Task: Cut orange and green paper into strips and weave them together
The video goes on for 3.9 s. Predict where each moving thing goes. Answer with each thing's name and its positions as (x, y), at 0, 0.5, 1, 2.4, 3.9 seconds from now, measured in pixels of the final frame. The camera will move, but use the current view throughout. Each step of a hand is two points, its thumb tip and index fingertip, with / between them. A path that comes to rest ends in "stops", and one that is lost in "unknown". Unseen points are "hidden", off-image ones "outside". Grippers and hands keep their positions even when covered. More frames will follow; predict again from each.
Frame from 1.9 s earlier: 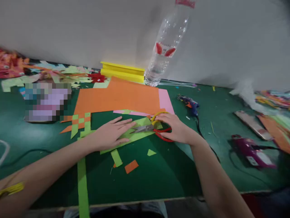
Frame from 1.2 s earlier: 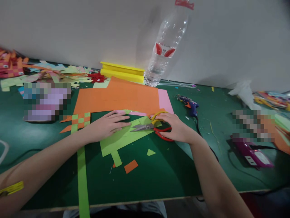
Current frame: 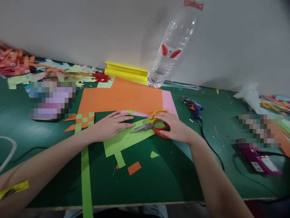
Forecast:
left hand: (120, 126)/(134, 126) (120, 126)/(134, 125) (120, 126)/(134, 126) (126, 122)/(134, 120) (120, 131)/(137, 131)
right hand: (158, 130)/(153, 120) (158, 132)/(153, 121) (157, 134)/(152, 124) (158, 136)/(153, 125) (161, 135)/(156, 125)

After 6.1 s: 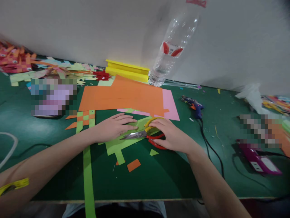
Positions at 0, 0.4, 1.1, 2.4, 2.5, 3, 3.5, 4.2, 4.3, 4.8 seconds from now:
scissors with red and yellow handles: (145, 134) (143, 138) (150, 132) (147, 133) (146, 134) (144, 135) (142, 133) (141, 132) (139, 133) (138, 134)
green paper sheet: (127, 140) (127, 138) (127, 133) (127, 134) (127, 134) (127, 135) (125, 136) stops
left hand: (122, 129)/(136, 129) (120, 129)/(137, 129) (126, 119)/(130, 113) (124, 124)/(130, 120) (126, 124)/(131, 118) (130, 127)/(134, 125) (128, 126)/(135, 126) stops
right hand: (153, 140)/(147, 129) (151, 141)/(145, 131) (159, 140)/(154, 128) (156, 142)/(151, 129) (155, 142)/(150, 130) (153, 142)/(148, 130) (151, 140)/(144, 127) (149, 137)/(143, 125) (147, 139)/(142, 127) (146, 139)/(140, 127)

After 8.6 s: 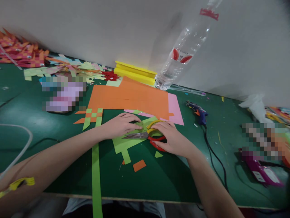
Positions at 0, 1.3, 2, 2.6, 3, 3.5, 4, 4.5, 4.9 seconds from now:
scissors with red and yellow handles: (147, 135) (142, 138) (174, 113) (181, 114) (179, 115) (180, 115) (180, 116) (184, 120) (184, 120)
green paper sheet: (131, 139) (134, 135) (138, 133) (138, 133) (140, 134) stops
narrow green paper strip: hidden hidden (146, 121) (141, 117) (143, 118) (138, 117) stops
left hand: (133, 127)/(141, 130) (133, 127)/(141, 130) (132, 126)/(134, 122) (127, 120)/(130, 121) (133, 135)/(136, 129) (133, 136)/(139, 133) (133, 136)/(138, 134) (133, 134)/(137, 133) (133, 129)/(136, 129)
right hand: (153, 141)/(150, 131) (149, 144)/(145, 134) (174, 120)/(179, 113) (179, 119)/(189, 113) (177, 120)/(187, 113) (181, 120)/(184, 121) (181, 119)/(181, 119) (156, 141)/(154, 127) (156, 135)/(152, 126)

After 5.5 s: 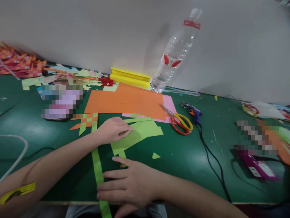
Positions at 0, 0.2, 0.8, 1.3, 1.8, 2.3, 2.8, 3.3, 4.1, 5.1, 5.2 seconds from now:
green paper sheet: (135, 134) (135, 134) (135, 134) (135, 134) (135, 134) (135, 134) (135, 134) (133, 136) (136, 140) stops
long green paper strip: (98, 172) (115, 169) (124, 166) (139, 129) (137, 120) (133, 117) (133, 118) (134, 119) (127, 120) stops
narrow green paper strip: (133, 121) (133, 121) (133, 121) (133, 121) (136, 120) (134, 116) (134, 116) (134, 113) stops
left hand: (130, 131)/(133, 132) (130, 131)/(133, 132) (129, 130)/(132, 131) (126, 121)/(129, 125) (125, 120)/(127, 120) (117, 115)/(121, 116) (113, 115)/(118, 117) (126, 126)/(129, 121) (127, 150)/(134, 136) (115, 111)/(113, 102) (115, 112)/(113, 103)
right hand: outside/(100, 201) (124, 217)/(113, 184) (127, 188)/(118, 165) (157, 122)/(154, 122) (155, 121)/(153, 116) (158, 118)/(157, 113) (160, 115)/(159, 114) (140, 143)/(136, 136) (141, 154)/(136, 133) (142, 144)/(138, 131) (142, 143)/(138, 131)

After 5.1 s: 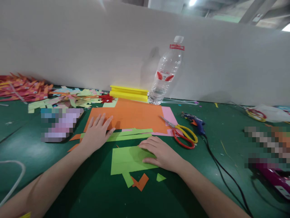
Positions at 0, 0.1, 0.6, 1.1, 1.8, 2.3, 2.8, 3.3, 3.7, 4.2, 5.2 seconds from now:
wide orange paper strip: (122, 120) (122, 120) (122, 120) (122, 120) (144, 131) (151, 120) (155, 122) (155, 119) stops
left hand: (113, 128)/(112, 118) (113, 128)/(112, 120) (114, 128)/(110, 119) (105, 127)/(108, 130) (131, 147)/(131, 149) (134, 138)/(133, 140) (132, 137)/(131, 129) (134, 140)/(132, 133) (137, 143)/(132, 143) (133, 139)/(131, 142) (133, 140)/(130, 145)
right hand: (142, 163)/(138, 148) (142, 163)/(138, 148) (142, 162)/(138, 149) (142, 162)/(138, 149) (140, 153)/(137, 137) (143, 131)/(139, 126) (148, 124)/(141, 124) (144, 128)/(141, 128) (142, 128)/(139, 128) (137, 135)/(136, 134) (136, 137)/(136, 135)

